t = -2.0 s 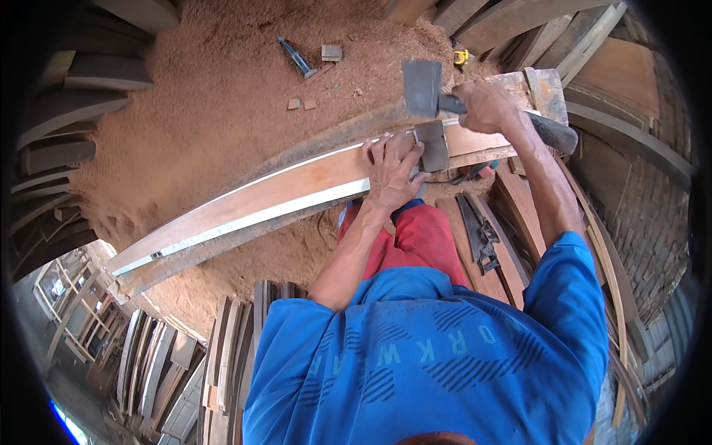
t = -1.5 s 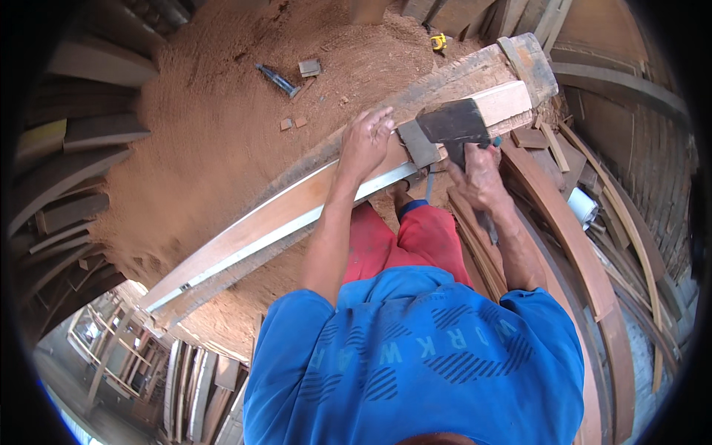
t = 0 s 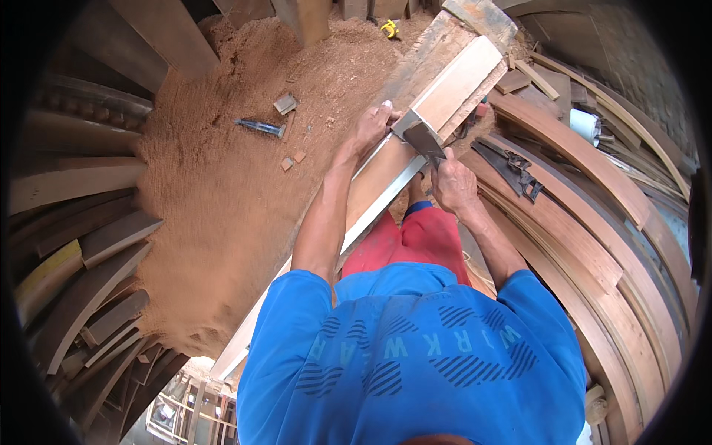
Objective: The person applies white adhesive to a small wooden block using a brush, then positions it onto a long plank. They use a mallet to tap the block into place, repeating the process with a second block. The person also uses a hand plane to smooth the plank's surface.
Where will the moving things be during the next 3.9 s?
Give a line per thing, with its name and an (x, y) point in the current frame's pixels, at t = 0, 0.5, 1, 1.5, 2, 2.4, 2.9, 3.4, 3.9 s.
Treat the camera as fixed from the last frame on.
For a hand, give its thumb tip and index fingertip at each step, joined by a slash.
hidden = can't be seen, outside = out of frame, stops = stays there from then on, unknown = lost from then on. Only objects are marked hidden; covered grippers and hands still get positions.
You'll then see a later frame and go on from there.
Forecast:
dark wooden mallet: (434, 154) (465, 168) (437, 162) (430, 152) (442, 162) (463, 175) (449, 153) (431, 140) (427, 149)
left hand: (393, 105)/(405, 117) (405, 136)/(393, 117) (401, 136)/(390, 119) (392, 123)/(397, 117) (395, 125)/(386, 112) (397, 134)/(388, 119) (377, 129)/(379, 117) (374, 139)/(389, 122) (376, 139)/(393, 120)
right hand: (435, 169)/(442, 157) (450, 179)/(461, 164) (442, 177)/(450, 170) (432, 172)/(440, 167) (434, 179)/(442, 170) (449, 187)/(452, 178) (443, 169)/(451, 157) (435, 158)/(445, 150) (432, 164)/(440, 153)

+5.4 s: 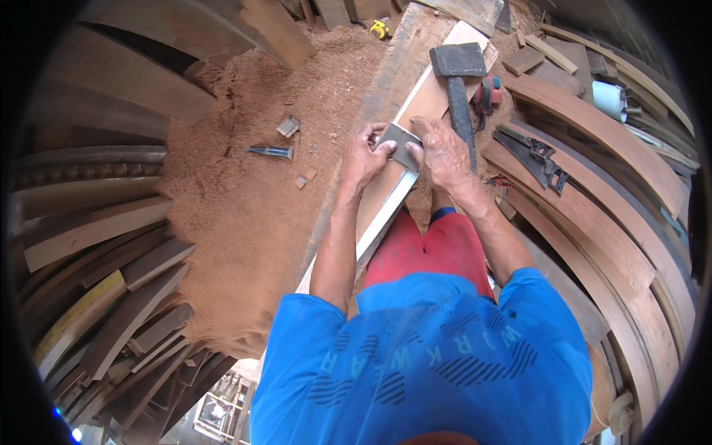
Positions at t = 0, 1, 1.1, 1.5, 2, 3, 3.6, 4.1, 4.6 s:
dark wooden mallet: (457, 87) (457, 87) (457, 87) (457, 87) (463, 86) (420, 167) (464, 85) (466, 87) (498, 40)
left hand: (392, 145)/(384, 128) (385, 154)/(374, 131) (376, 158)/(368, 131) (378, 158)/(366, 131) (393, 147)/(380, 123) (371, 136)/(388, 136) (411, 151)/(380, 123) (382, 131)/(358, 121) (366, 185)/(339, 174)
right hand: (416, 143)/(417, 118) (418, 175)/(407, 153) (415, 188)/(401, 164) (414, 169)/(405, 143) (455, 117)/(480, 92) (430, 180)/(440, 166) (459, 106)/(467, 102) (454, 109)/(470, 93) (500, 62)/(505, 58)

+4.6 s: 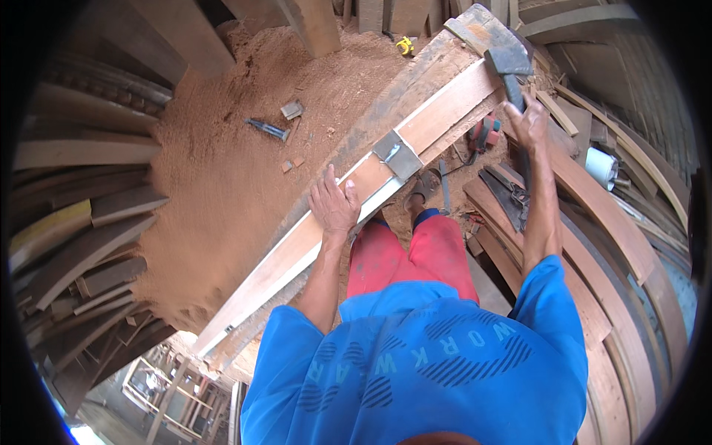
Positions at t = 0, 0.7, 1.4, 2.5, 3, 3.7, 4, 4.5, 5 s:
dark wooden mallet: (511, 85) (496, 51) (505, 59) (505, 59) (509, 55) (482, 206) (455, 218) (460, 213) (469, 249)
dark-handled chisel: (268, 129) (268, 129) (268, 129) (268, 129) (268, 129) (268, 129) (272, 134) (321, 113) (372, 122)
left hand: (350, 184)/(328, 166) (346, 181)/(324, 165) (363, 185)/(334, 161) (389, 159)/(373, 129) (383, 161)/(365, 121) (293, 132)/(296, 123) (270, 135)/(273, 129) (333, 127)/(327, 108) (373, 143)/(370, 111)
right hand: (506, 105)/(512, 102) (503, 71)/(508, 52) (483, 89)/(507, 74) (523, 94)/(541, 73) (527, 101)/(532, 95) (469, 214)/(471, 219) (445, 229)/(449, 238) (445, 221)/(448, 229) (454, 259)/(458, 254)

